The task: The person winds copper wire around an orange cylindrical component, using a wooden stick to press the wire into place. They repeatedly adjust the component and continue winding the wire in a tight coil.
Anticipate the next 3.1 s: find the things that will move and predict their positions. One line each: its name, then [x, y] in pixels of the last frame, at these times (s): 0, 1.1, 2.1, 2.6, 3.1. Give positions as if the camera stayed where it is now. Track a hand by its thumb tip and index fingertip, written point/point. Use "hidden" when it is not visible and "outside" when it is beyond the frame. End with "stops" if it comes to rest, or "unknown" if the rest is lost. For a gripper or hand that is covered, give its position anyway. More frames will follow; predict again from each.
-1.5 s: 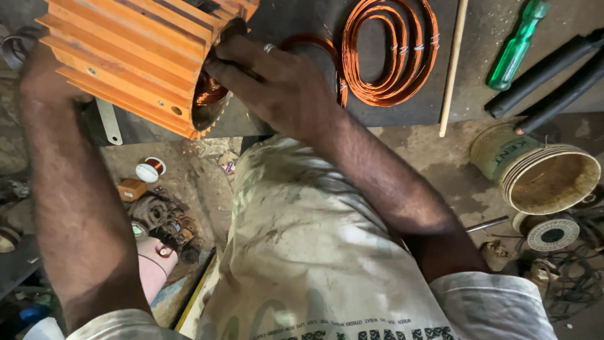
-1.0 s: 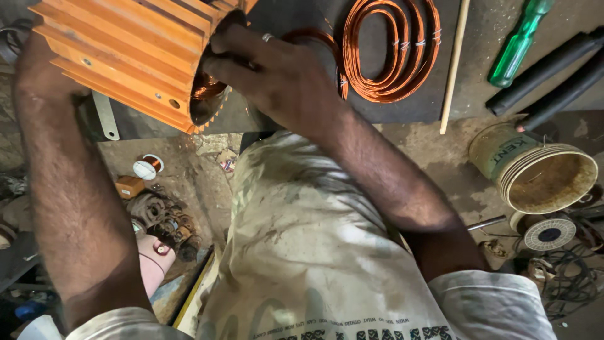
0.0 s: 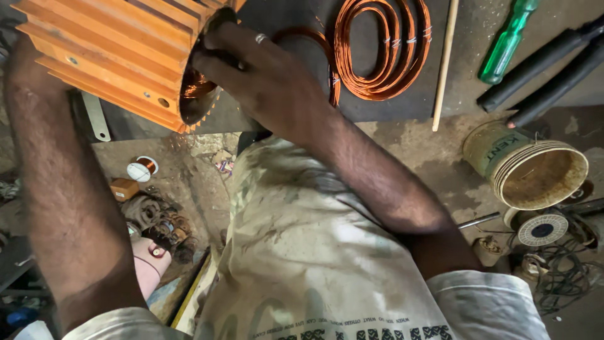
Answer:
orange finned motor housing: [127, 55] outside outside [157, 28] [179, 36]
thin wooden stick: [445, 64] [460, 96] outside hidden hidden
left hand: [100, 29]/outside [170, 25]/outside [235, 60]/outside [207, 74]/outside [227, 104]/outside
right hand: [240, 84]/[202, 61] [474, 101]/[468, 94] outside unknown

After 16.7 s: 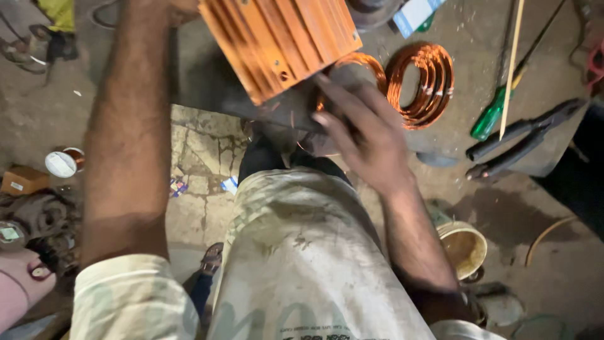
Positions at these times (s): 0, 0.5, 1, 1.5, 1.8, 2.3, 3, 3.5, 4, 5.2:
small white and blue insulation strip: hidden hidden hidden [145, 49] [145, 64] [104, 81] [99, 102] [148, 141] [170, 190] [318, 266]
right hand: [323, 121]/[331, 89] [395, 162]/[404, 156] [319, 179]/[331, 174] [145, 92]/[169, 76] [163, 84]/[167, 85] [134, 107]/[140, 101] [101, 123]/[126, 109] [141, 161]/[148, 151] [166, 193]/[173, 183] [329, 268]/[320, 264]

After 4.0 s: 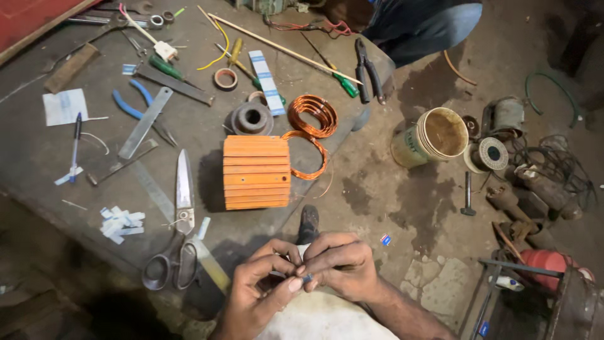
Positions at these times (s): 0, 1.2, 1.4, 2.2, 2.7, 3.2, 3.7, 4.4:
small white and blue insulation strip: [305, 278] [391, 212] [393, 211] [366, 209] [360, 210] [355, 211] [349, 213] [287, 177]
left hand: [295, 284]/[295, 283] [380, 224]/[379, 220] [381, 220]/[381, 214] [369, 218]/[355, 207] [364, 219]/[360, 202] [352, 229]/[346, 214] [349, 219]/[345, 206] [242, 250]/[236, 247]
right hand: [306, 280]/[302, 271] [394, 203]/[389, 208] [390, 201]/[390, 209] [380, 207]/[375, 200] [378, 208]/[357, 196] [372, 219]/[350, 208] [358, 214]/[352, 205] [296, 180]/[293, 172]

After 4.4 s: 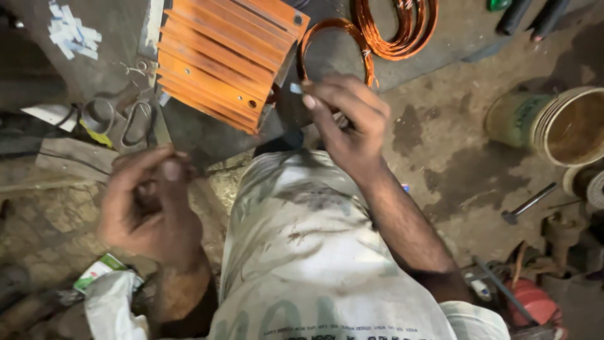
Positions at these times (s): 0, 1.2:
orange finned motor housing: [229, 59] [205, 64]
left hand: [171, 159]/[164, 151] [158, 57]/[168, 46]
right hand: [308, 99]/[308, 87] [262, 118]/[268, 93]

